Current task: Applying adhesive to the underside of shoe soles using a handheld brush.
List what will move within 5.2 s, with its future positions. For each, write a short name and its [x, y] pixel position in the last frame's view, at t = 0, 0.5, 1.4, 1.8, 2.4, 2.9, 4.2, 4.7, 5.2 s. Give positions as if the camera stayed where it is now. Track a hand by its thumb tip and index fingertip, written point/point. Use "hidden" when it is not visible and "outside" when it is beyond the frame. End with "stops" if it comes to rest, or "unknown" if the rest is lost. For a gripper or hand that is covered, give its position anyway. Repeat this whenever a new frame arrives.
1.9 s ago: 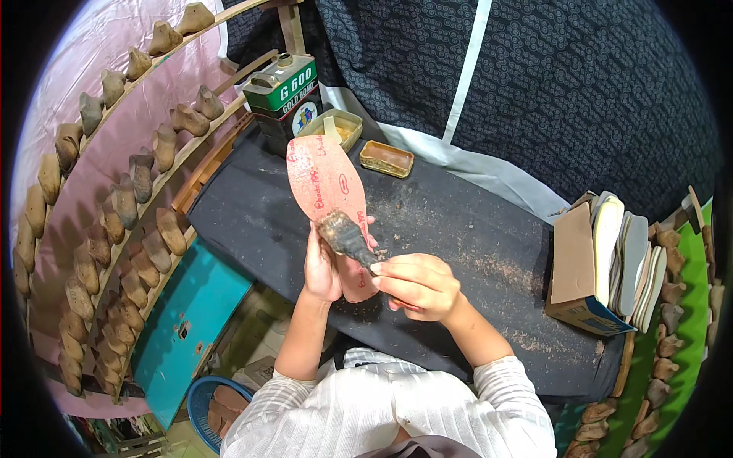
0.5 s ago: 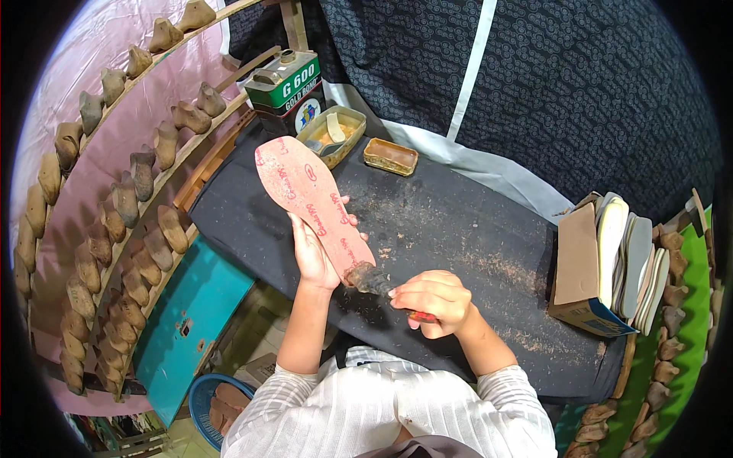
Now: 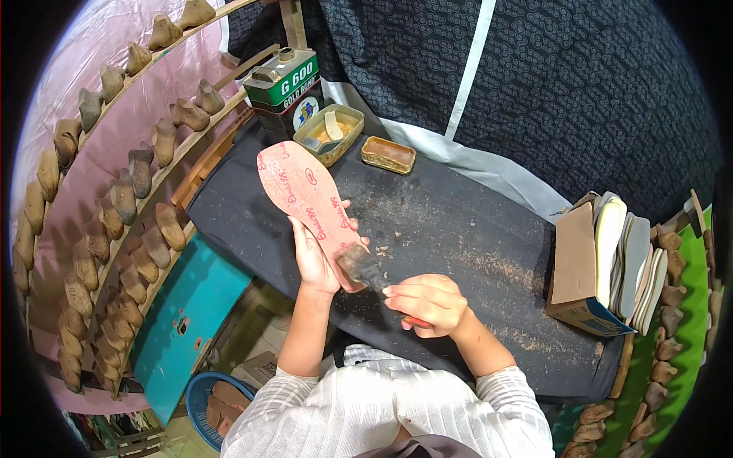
pink insole with red lettering: [316, 215] [309, 214] [327, 224] [336, 222] [335, 223] [335, 224] [329, 231] [334, 227] [323, 223]
glue brush with red handle: [383, 289] [409, 277] [408, 154] [401, 145] [357, 191] [378, 185] [387, 247] [375, 266] [370, 277]
left hand: [290, 216]/[329, 194] [282, 217]/[320, 194] [295, 230]/[348, 215] [304, 229]/[359, 219] [302, 233]/[356, 220] [301, 232]/[358, 225] [295, 234]/[352, 228] [302, 224]/[350, 215] [292, 222]/[341, 211]
right hand: [399, 315]/[391, 302] [432, 280]/[421, 271] [420, 155]/[413, 147] [417, 159]/[410, 144] [372, 229]/[367, 207] [396, 208]/[389, 193] [406, 258]/[395, 247] [389, 284]/[378, 273] [383, 291]/[373, 279]

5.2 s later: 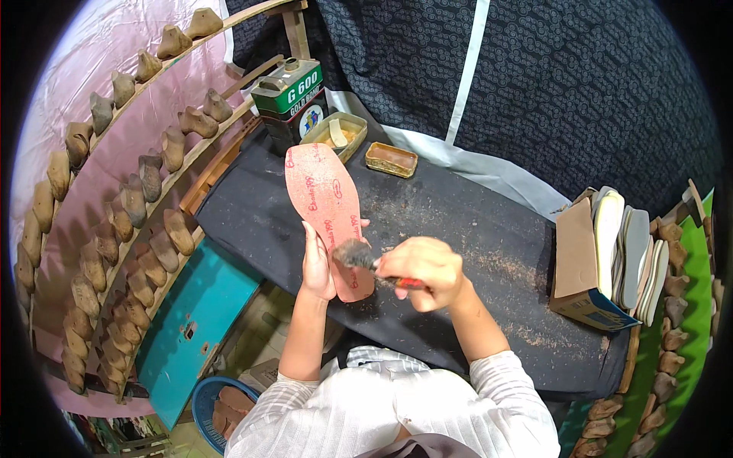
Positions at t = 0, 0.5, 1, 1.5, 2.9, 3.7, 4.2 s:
pink insole with red lettering: [332, 221] [316, 213] [313, 210] [318, 207] [336, 220] [360, 230] [313, 204]
glue brush with red handle: [378, 268] [377, 272] [382, 287] [390, 285] [400, 243] [404, 207] [385, 282]
left hand: [302, 221]/[349, 210] [289, 217]/[332, 197] [284, 213]/[328, 192] [291, 210]/[337, 192] [301, 223]/[357, 218] [327, 231]/[379, 235] [285, 206]/[330, 189]
right hand: [391, 282]/[382, 269] [392, 289]/[384, 274] [395, 302]/[385, 291] [407, 298]/[397, 287] [417, 254]/[411, 243] [403, 246]/[407, 226] [397, 293]/[389, 282]

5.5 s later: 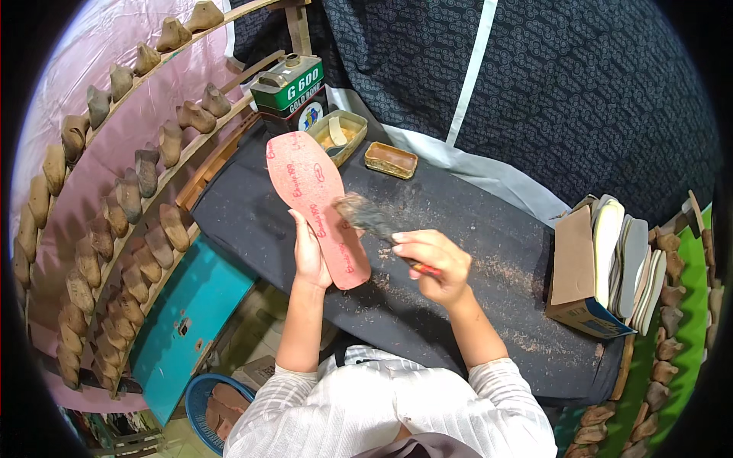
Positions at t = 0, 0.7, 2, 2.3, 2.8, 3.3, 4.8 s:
pink insole with red lettering: [320, 210] [305, 211] [342, 234] [344, 238] [322, 294] [282, 395] outside
glue brush with red handle: [391, 237] [423, 193] [399, 162] stops
left hand: [289, 210]/[335, 194] [276, 217]/[319, 198] [313, 235]/[352, 227] [315, 242]/[348, 229] [301, 300]/[303, 278] [271, 407]/[253, 382] outside
right hand: [404, 263]/[401, 248] [444, 209]/[431, 195] [402, 200]/[407, 182] [369, 228]/[369, 211] [345, 278]/[341, 264] [296, 386]/[288, 368] outside

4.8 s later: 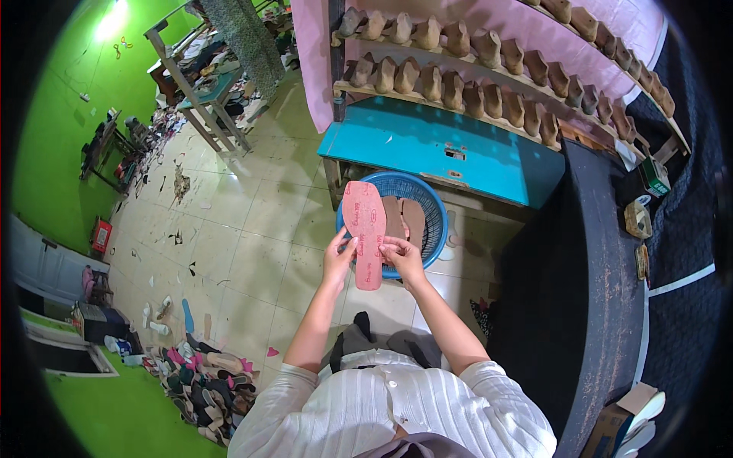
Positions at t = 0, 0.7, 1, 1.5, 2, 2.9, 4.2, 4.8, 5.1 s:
brown and grey insole: [637, 442] [637, 442] [637, 442] [637, 442] [637, 442] [637, 442] [637, 440] [646, 432] [642, 409]
left hand: [356, 238]/[346, 225] [369, 233]/[358, 215] [367, 235]/[358, 218] [367, 231]/[361, 220] [363, 237]/[362, 235] [545, 366]/[543, 363] [619, 415]/[619, 413] [623, 421]/[622, 420] [628, 410]/[627, 407]
right hand: [382, 247]/[381, 238] [382, 235]/[385, 227] [379, 237]/[382, 228] [386, 233]/[388, 227] [422, 256]/[427, 252] [539, 427]/[540, 430] [616, 445]/[623, 453] [621, 454]/[628, 449] [617, 444]/[621, 426]

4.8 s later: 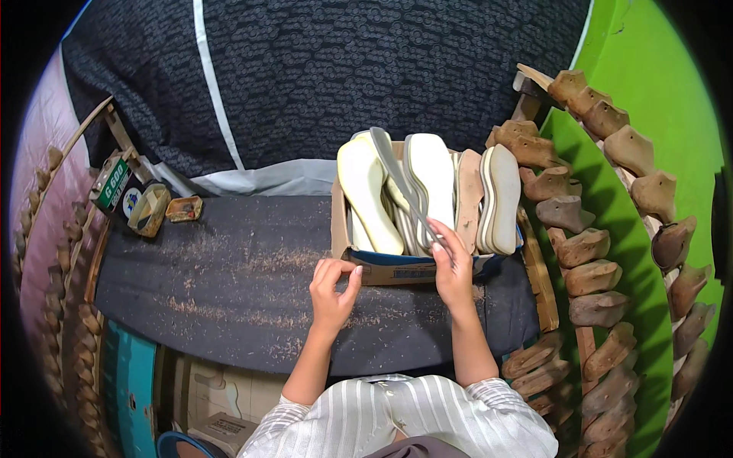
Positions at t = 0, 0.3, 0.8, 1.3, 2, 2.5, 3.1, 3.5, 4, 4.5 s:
glue brush with red handle: [190, 207] [190, 207] [190, 207] [190, 207] [190, 207] [194, 208] [171, 202] [107, 225] [104, 241] [101, 244]
brown and grey insole: [401, 187] [335, 235] [206, 304] [146, 311] [148, 275] [146, 264] [137, 265] [133, 261] stops
left hand: [357, 269]/[353, 272] [319, 289]/[324, 276] [214, 321]/[208, 315] [152, 327]/[142, 312] [147, 284]/[146, 272] [141, 274]/[153, 261] [133, 273]/[146, 262] [128, 271]/[142, 259] stops
right hand: [436, 244]/[432, 220] [399, 278]/[370, 264] [253, 316]/[245, 313] [168, 327]/[166, 311] [206, 238]/[212, 216] [199, 212]/[202, 203] [178, 205]/[183, 197] [118, 240]/[116, 222] [117, 257]/[108, 240] [116, 264]/[105, 246]

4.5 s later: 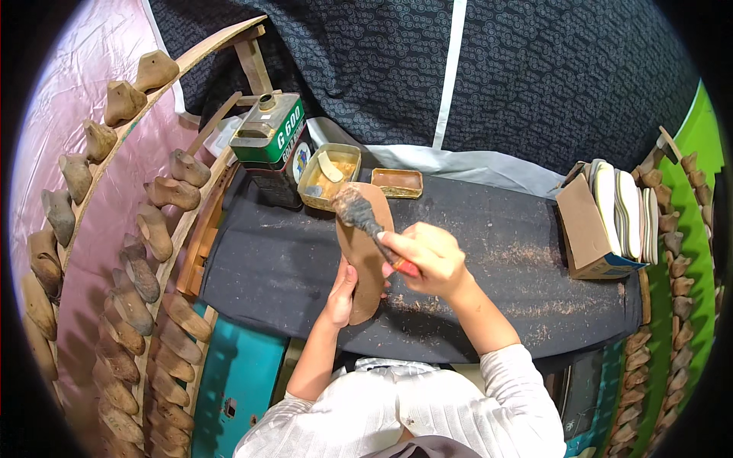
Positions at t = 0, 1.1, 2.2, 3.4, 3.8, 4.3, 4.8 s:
glue brush with red handle: [377, 232] [387, 269] [378, 301] [410, 165] [364, 210] [383, 227] [382, 219]
brown and grey insole: [364, 251] [348, 236] [313, 221] [326, 238] [343, 239] [345, 243] [348, 244]
left hand: [348, 263]/[362, 241] [328, 249]/[354, 229] [297, 233]/[326, 207] [307, 253]/[331, 230] [324, 257]/[339, 232] [328, 261]/[342, 240] [330, 263]/[345, 243]
right hand: [384, 263]/[389, 236] [392, 296]/[394, 274] [391, 318]/[386, 296] [425, 175]/[421, 161] [381, 232]/[378, 207] [391, 243]/[391, 216] [393, 243]/[398, 216]

